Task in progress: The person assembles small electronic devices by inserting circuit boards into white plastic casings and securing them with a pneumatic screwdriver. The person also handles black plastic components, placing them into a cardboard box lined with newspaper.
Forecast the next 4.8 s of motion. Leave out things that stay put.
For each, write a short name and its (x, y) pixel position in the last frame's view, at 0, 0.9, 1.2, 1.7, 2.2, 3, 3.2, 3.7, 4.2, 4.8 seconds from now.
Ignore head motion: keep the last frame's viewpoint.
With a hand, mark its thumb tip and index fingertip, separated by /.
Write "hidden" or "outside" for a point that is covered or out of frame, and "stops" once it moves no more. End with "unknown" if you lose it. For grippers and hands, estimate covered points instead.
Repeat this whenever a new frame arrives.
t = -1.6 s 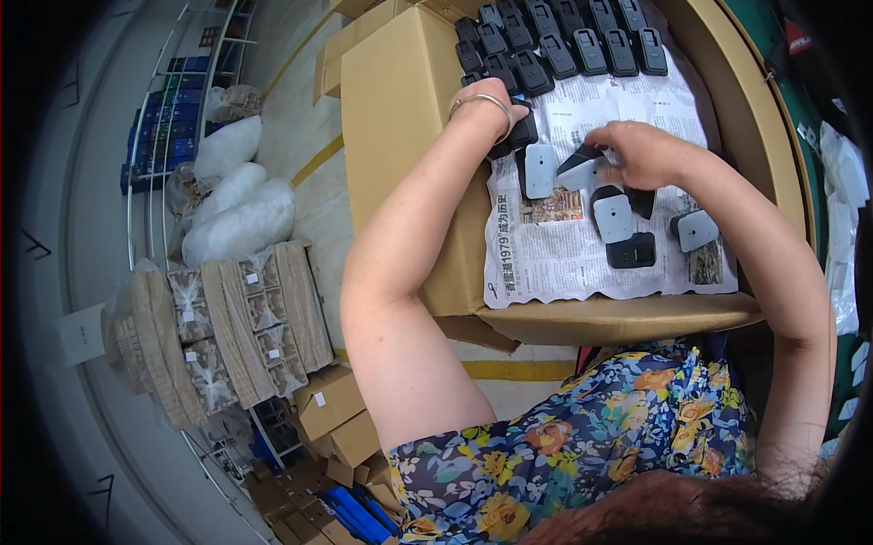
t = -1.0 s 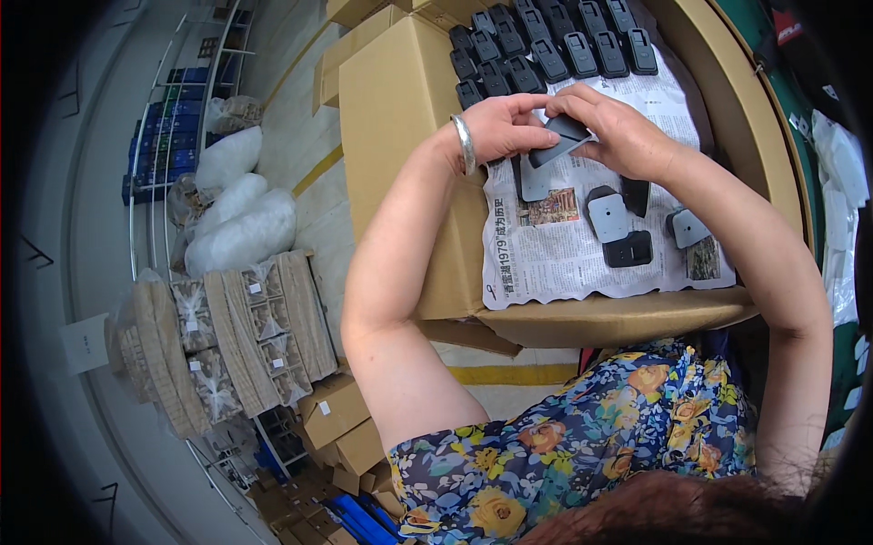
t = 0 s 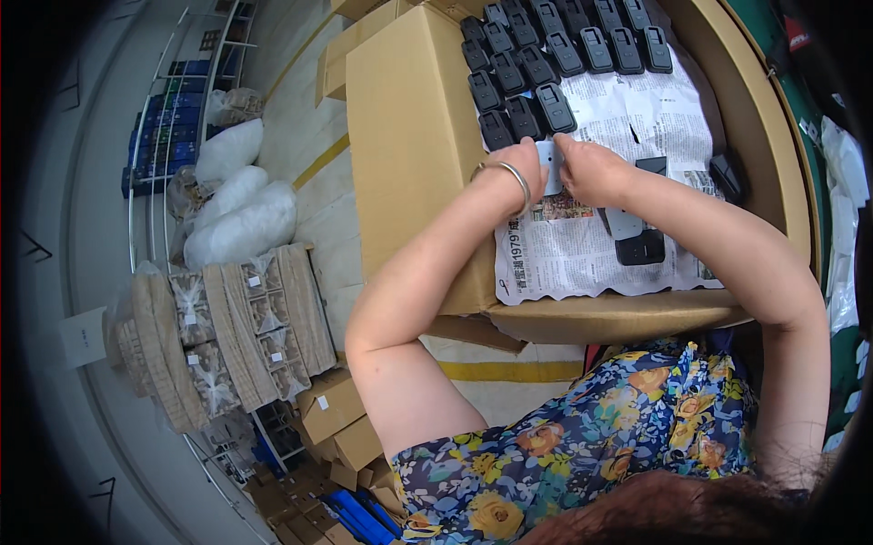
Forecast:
black device with white cover: (547, 168) (597, 109) (590, 100) (591, 93) stops
black device with white cover: (623, 221) (623, 221) (623, 221) (620, 202) (632, 117) (631, 92) stops
black device with white cover: (651, 168) (651, 168) (651, 168) (651, 168) (651, 168) (659, 138) (650, 83) (657, 93) stops
black device with white cover: (640, 248) (640, 248) (640, 248) (640, 248) (640, 248) (640, 248) (640, 248) (654, 246) (633, 167) (610, 95)
black device with white cover: (699, 223) (699, 223) (699, 223) (699, 223) (699, 223) (699, 223) (699, 223) (699, 223) (687, 163) (694, 82)
left hand: (544, 171)/(525, 151) (600, 108)/(575, 89) (605, 87)/(567, 73) (593, 186)/(595, 150) (632, 112)/(624, 83) (599, 82)/(569, 56) (606, 87)/(586, 67) (653, 261)/(658, 213) (643, 200)/(636, 160) (615, 77)/(606, 62)
right hand: (563, 168)/(563, 152) (642, 109)/(637, 94) (638, 199)/(634, 166) (627, 214)/(613, 176) (651, 124)/(640, 74) (646, 151)/(650, 117) (638, 81)/(651, 60) (681, 158)/(682, 127) (693, 168)/(687, 139) (686, 60)/(697, 72)

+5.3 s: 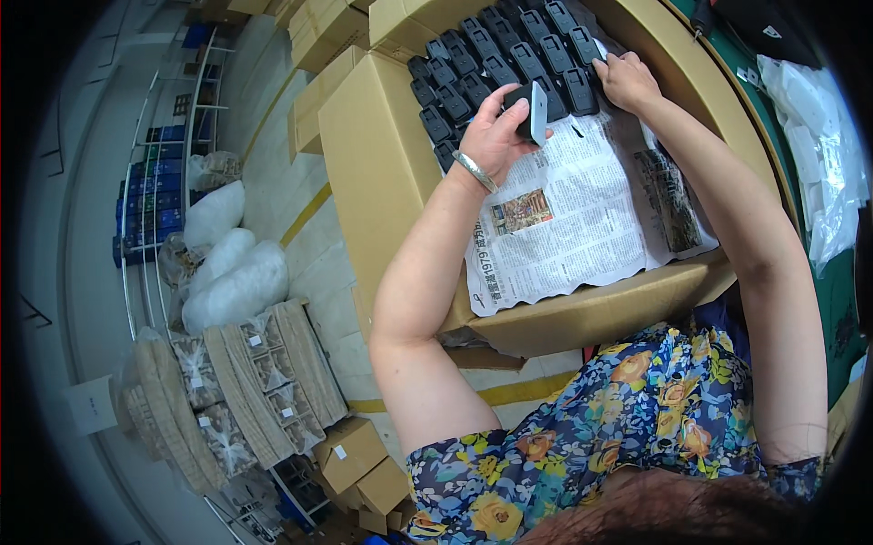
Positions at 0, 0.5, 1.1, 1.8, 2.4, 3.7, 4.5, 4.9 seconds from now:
black device with white cover: (529, 113) (475, 195) (464, 177) (475, 193) hidden (463, 205) stops
black device with white cover: (604, 68) (608, 91) stops
black device with white cover: (671, 152) (671, 152) (671, 152) (671, 152) (658, 138) (519, 185) (461, 188) (461, 188)
left hand: (521, 101)/(520, 89) (483, 189)/(452, 175) (472, 169)/(440, 159) (488, 183)/(455, 179) (525, 185)/(504, 162) (457, 167)/(442, 158) (417, 166)/(407, 152) (811, 309)/(835, 295)
right hand: (594, 61)/(611, 59) (606, 76)/(612, 66) (517, 259)/(500, 243) (599, 238)/(585, 224) (664, 161)/(656, 141) (543, 198)/(498, 158) (654, 275)/(657, 231) (796, 393)/(806, 373)

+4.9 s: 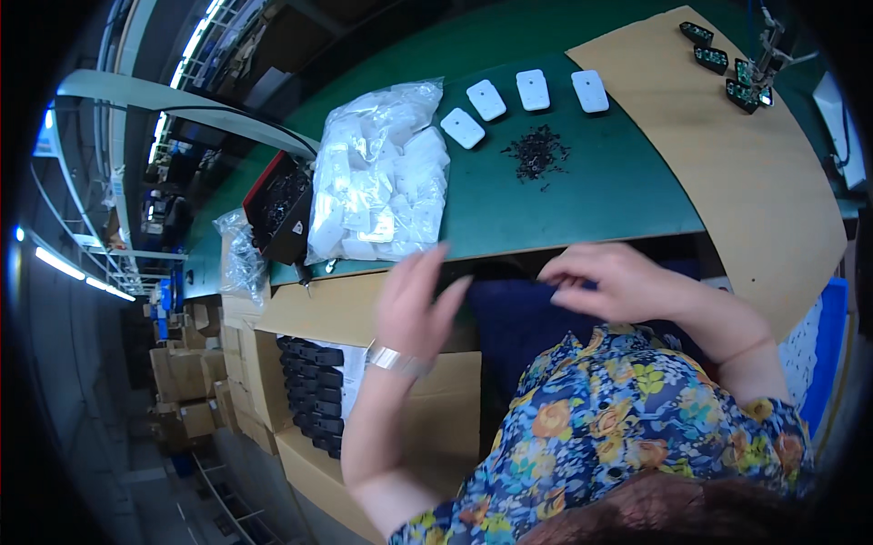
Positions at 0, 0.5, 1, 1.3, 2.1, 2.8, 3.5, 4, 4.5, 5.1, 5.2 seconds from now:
black device with white cover: (533, 90) (521, 95) (334, 262) (327, 461) (374, 416) (378, 416) (370, 431) (365, 441) hidden hidden hidden
black device with white cover: (589, 91) (569, 95) (452, 197) (331, 389) (361, 403) (359, 409) (352, 428) (352, 428) hidden hidden hidden
black device with white cover: (462, 128) (462, 128) (462, 128) (462, 128) (462, 128) (462, 128) (462, 128) (371, 227) (302, 317) (355, 403) (357, 404)
black device with white cover: (486, 99) (486, 99) (486, 99) hidden hidden hidden (492, 77) (433, 131) (352, 222) (347, 376) (354, 379)
left hand: (453, 287)/(437, 253) (537, 101)/(524, 96) (315, 283)/(334, 241) (309, 460)/(313, 454) (348, 425)/(343, 423) (358, 431)/(344, 426) (436, 237)/(396, 199) (535, 127)/(499, 111) (310, 323)/(296, 306) (345, 396)/(341, 397) (351, 397)/(344, 399)
right hand: (559, 296)/(546, 272) (570, 111)/(569, 77) (420, 157)/(400, 188) (310, 383)/(323, 381) (354, 404)/(351, 385) (370, 413)/(344, 398) (488, 105)/(482, 80) unknown

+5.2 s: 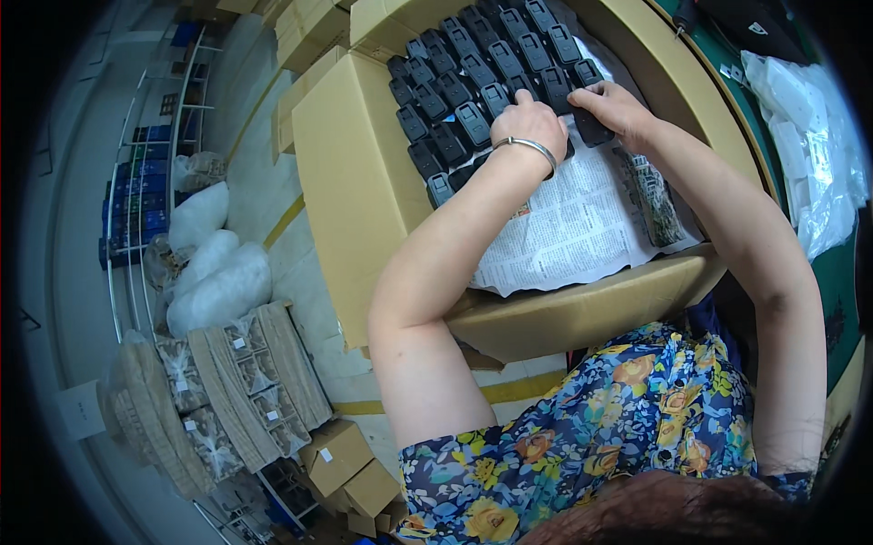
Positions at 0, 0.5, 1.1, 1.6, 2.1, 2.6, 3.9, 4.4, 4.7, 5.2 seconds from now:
black device with white cover: (591, 120) (585, 130) hidden hidden (537, 145) hidden hidden hidden hidden hidden
left hand: (569, 129)/(543, 115) (563, 159)/(548, 116) (504, 109)/(488, 74) (654, 156)/(669, 124) (532, 159)/(530, 108) (683, 209)/(724, 187) (708, 421)/(714, 432) (691, 450)/(693, 461) stops
right hand: (570, 97)/(573, 105) (572, 109)/(585, 98) (577, 142)/(579, 128) (720, 380)/(724, 369) (675, 408)/(676, 408) (633, 421)/(634, 418) (577, 331)/(571, 322) (614, 470)/(610, 468) (615, 460)/(609, 459) (603, 471)/(598, 468)

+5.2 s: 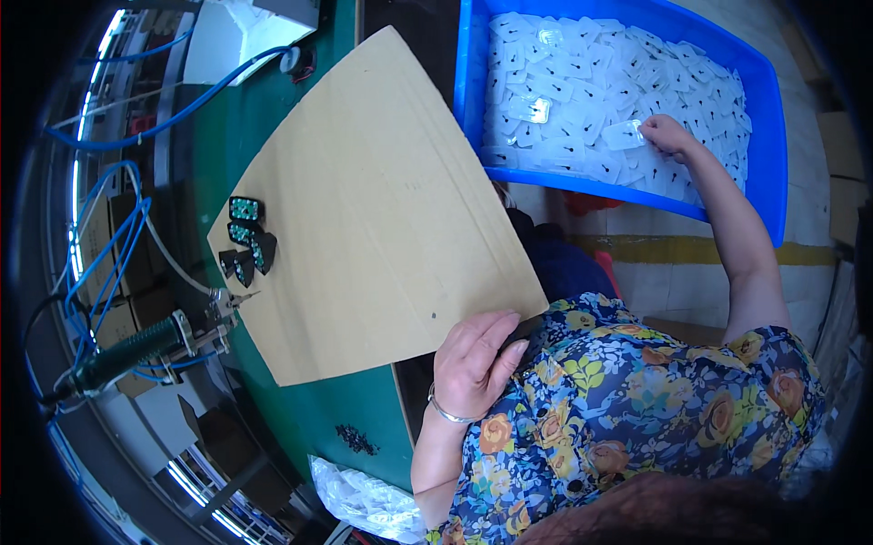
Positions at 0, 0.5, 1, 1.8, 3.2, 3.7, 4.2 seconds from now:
white plastic cover: (623, 135) (545, 238) (455, 262) (446, 259) (433, 296) (440, 300) (438, 309)
black casing with circuit board: (263, 252) (263, 252) (263, 252) (293, 227) (376, 358) (389, 339) (400, 334)
left hand: (520, 344)/(514, 320) (517, 267)/(515, 234) (435, 290)/(447, 264) (312, 233)/(294, 230) (386, 344)/(363, 317) (443, 317)/(397, 305) (455, 328)/(401, 302)
right hand: (637, 129)/(645, 139) (561, 198)/(572, 207) (450, 220)/(423, 239) (429, 231)/(417, 251) (431, 228)/(390, 270) (423, 249)/(385, 289) (421, 255)/(398, 276)

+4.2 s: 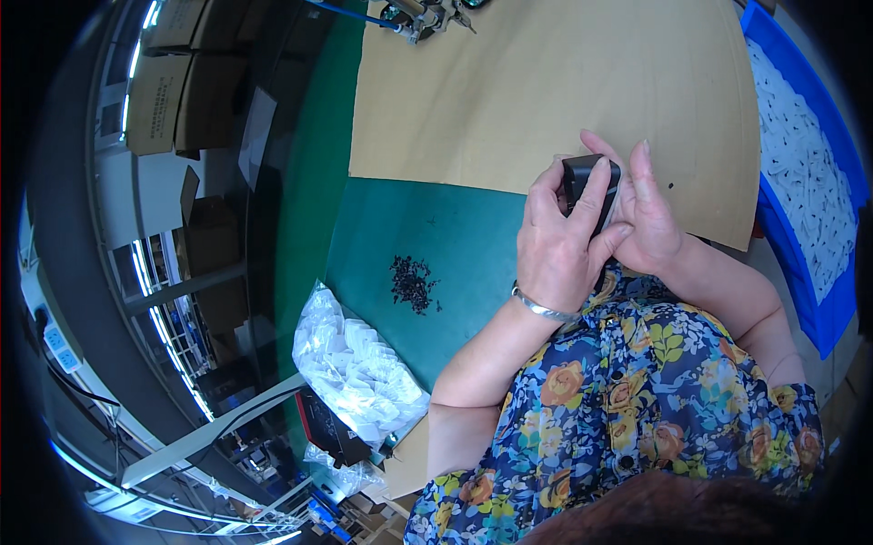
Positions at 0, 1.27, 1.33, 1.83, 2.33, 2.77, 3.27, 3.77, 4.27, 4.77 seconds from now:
white plastic cover: (617, 198) (572, 209) (563, 211) (547, 220) (532, 228) (540, 216) (536, 214) (528, 210) (535, 202) (537, 201)
black casing with circuit board: (588, 193) (539, 211) (528, 214) (504, 242) (485, 251) (489, 236) (484, 236) (483, 235) (489, 229) (489, 230)
green pneumatic screwdriver: (426, 11) (426, 11) (426, 11) (371, 68) (298, 178) (320, 169) (304, 212) (322, 208) (346, 203) (361, 211)
left hand: (618, 226)/(598, 165) (568, 214)/(549, 164) (562, 213)/(544, 166) (541, 218)/(527, 195) (523, 222)/(512, 201) (535, 208)/(521, 187) (534, 206)/(519, 187) (513, 212)/(507, 187) (518, 203)/(515, 178) (519, 201)/(513, 179)
right hand: (644, 140)/(576, 143) (597, 158)/(571, 110) (606, 46)/outside unknown

